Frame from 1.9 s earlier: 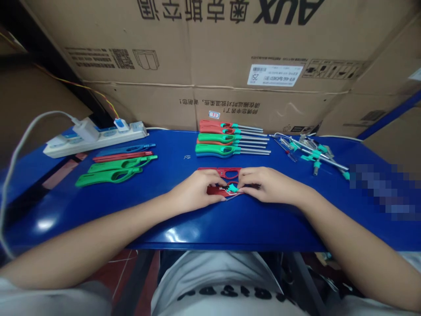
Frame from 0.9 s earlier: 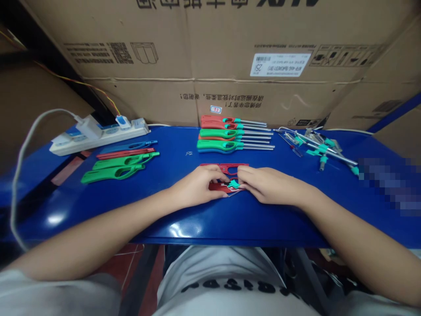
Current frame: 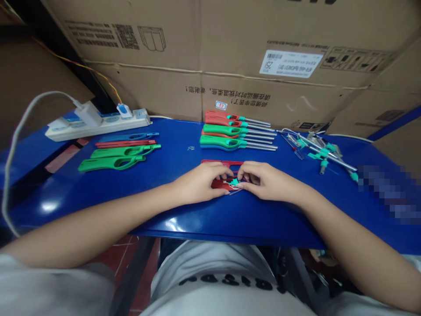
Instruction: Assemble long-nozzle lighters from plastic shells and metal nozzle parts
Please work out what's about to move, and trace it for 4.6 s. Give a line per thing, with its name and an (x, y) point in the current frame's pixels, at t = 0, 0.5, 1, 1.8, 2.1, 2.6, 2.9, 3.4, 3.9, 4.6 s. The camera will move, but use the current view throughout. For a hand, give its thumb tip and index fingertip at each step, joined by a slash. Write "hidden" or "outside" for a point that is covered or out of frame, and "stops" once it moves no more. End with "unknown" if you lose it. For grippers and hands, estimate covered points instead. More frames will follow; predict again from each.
red lighter body with metal nozzle: (234, 185) (235, 186) (235, 185) (239, 181) (239, 181) (242, 184) (241, 184) (240, 184) stops
left hand: (229, 192)/(235, 178) (228, 185)/(232, 182) (235, 191)/(232, 187) (230, 181)/(231, 182) (228, 180)/(229, 182) (229, 182)/(229, 183) (232, 190)/(234, 180) (225, 190)/(235, 180) (225, 189)/(234, 181) (225, 186)/(234, 180)
right hand: (239, 185)/(242, 184) (240, 188)/(238, 178) (238, 189)/(239, 188) (246, 185)/(242, 183) (246, 184)/(239, 173) (297, 140)/(294, 137) unknown

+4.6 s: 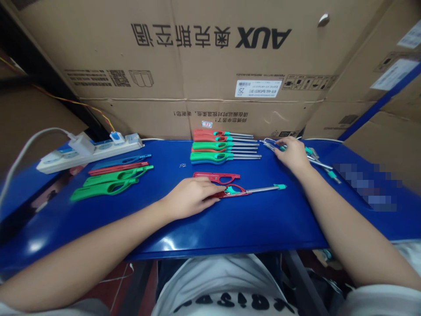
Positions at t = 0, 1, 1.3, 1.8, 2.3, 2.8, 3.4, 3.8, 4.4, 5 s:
small igniter with wire: (276, 146) (273, 149) (274, 148) (265, 138) (218, 177) (221, 182) (223, 181) (216, 176) (218, 179) (220, 181)
left hand: (217, 199)/(225, 191) (218, 198)/(225, 192) (218, 199)/(226, 192) (221, 197)/(229, 186) (224, 184)/(227, 179) (221, 186)/(225, 182) (223, 186)/(228, 185) (222, 178)/(219, 187) (221, 182)/(224, 179) (221, 185)/(224, 184)
right hand: (276, 148)/(272, 145) (272, 151)/(269, 150) (274, 152)/(272, 149) (267, 141)/(267, 138) (219, 187)/(219, 186) (225, 182)/(225, 183) (230, 174)/(225, 176) (232, 198)/(228, 198) (225, 182)/(227, 182) (227, 179)/(225, 183)

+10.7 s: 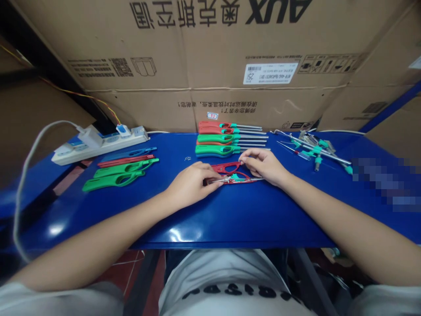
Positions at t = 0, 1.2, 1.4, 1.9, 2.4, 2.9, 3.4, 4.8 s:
left hand: (222, 183)/(225, 179) (221, 184)/(224, 183) (221, 184)/(224, 183) (221, 185)/(223, 183) (223, 185)/(220, 181) (207, 167)/(218, 166) (221, 179)/(224, 164) (217, 178)/(219, 168)
right hand: (239, 160)/(241, 161) (230, 178)/(228, 170) (229, 179)/(228, 171) (228, 178)/(228, 172) (238, 168)/(233, 166) (243, 167)/(243, 166) (243, 163)/(246, 161) (240, 185)/(241, 185)

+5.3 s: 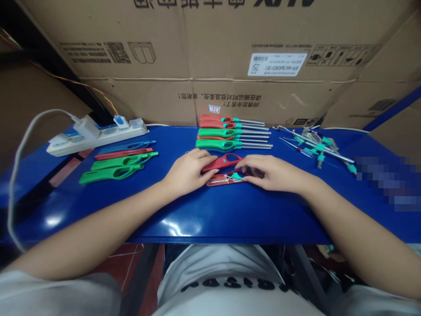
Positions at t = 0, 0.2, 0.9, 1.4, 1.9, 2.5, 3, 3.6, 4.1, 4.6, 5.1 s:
red lighter body with metal nozzle: (235, 178) (235, 179) (236, 179) (234, 180) (233, 173) (235, 159) (233, 157) (232, 162) (232, 164) (233, 166) (225, 181)
red plastic shell cover: (221, 162) (228, 165) (230, 177) (229, 176) (229, 170) (230, 157) (225, 156) (225, 162) (227, 163) (227, 165) (223, 180)
left hand: (216, 170)/(219, 160) (221, 174)/(224, 162) (222, 186)/(224, 175) (218, 186)/(220, 177) (223, 176)/(218, 174) (221, 168)/(219, 160) (219, 158)/(213, 166) (213, 158)/(216, 167) (223, 173)/(225, 163) (220, 173)/(224, 166) (227, 184)/(222, 180)
right hand: (244, 177)/(236, 171) (245, 173)/(236, 153) (241, 183)/(232, 173) (242, 184)/(231, 170) (241, 174)/(241, 173) (251, 159)/(253, 157) (252, 159)/(243, 148) (248, 160)/(246, 159) (246, 163)/(246, 161) (247, 164)/(250, 166) (230, 179)/(234, 180)

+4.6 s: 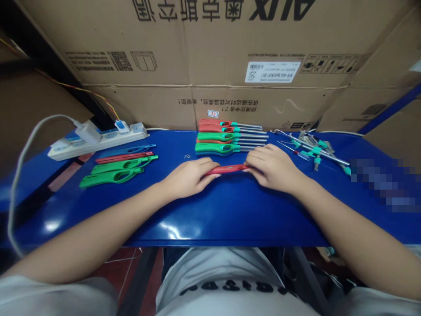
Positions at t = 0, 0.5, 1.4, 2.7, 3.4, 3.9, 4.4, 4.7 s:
red lighter body with metal nozzle: (232, 169) (224, 184) (222, 179) (229, 171) (237, 173) (238, 174) (251, 190) (249, 190)
red plastic shell cover: (226, 169) (222, 183) (219, 178) (222, 171) (228, 171) (229, 174) (240, 188) (239, 188)
small igniter with blue-white wire: (294, 151) (294, 151) (294, 151) (294, 151) (294, 151) (295, 151) (260, 151) (218, 152)
left hand: (219, 176)/(223, 169) (226, 186)/(221, 183) (222, 183)/(217, 180) (217, 178)/(216, 173) (216, 178)/(218, 167) (216, 181)/(218, 170) (224, 195)/(229, 184) (221, 194)/(228, 184)
right hand: (246, 167)/(248, 169) (228, 182)/(233, 183) (233, 180)/(233, 176) (243, 171)/(238, 169) (256, 171)/(257, 168) (294, 150)/(301, 152) unknown

